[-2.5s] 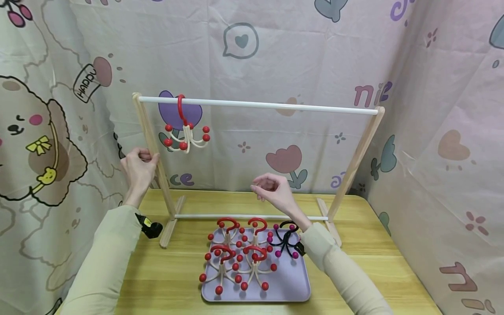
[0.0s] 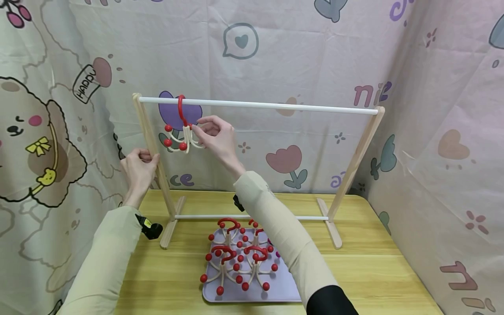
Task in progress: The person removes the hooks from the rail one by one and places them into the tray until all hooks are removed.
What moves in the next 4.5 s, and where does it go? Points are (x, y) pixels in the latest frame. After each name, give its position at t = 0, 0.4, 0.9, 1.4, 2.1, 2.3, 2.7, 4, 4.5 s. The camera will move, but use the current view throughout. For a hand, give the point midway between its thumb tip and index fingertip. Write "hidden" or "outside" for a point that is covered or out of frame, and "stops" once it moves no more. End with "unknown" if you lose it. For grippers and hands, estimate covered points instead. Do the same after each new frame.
cream multi-prong hanger with red hook and red ball tips: (187, 133) (186, 133) (185, 132) (182, 131) (186, 124) (190, 127) (200, 138) (273, 212) (290, 235)
right hand: (188, 125) (177, 119) (173, 116) (175, 115) (182, 112) (187, 115) (199, 131) (280, 207) (302, 230)

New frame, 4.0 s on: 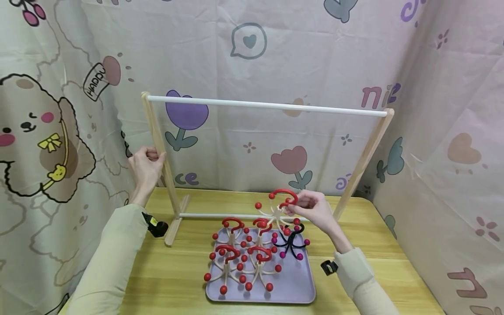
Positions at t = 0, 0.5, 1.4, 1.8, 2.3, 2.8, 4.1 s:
cream multi-prong hanger with red hook and red ball tips: (278, 213) (295, 236) (300, 261) (298, 265) (297, 266) stops
right hand: (286, 208) (307, 232) (310, 256) (307, 260) (306, 262) stops

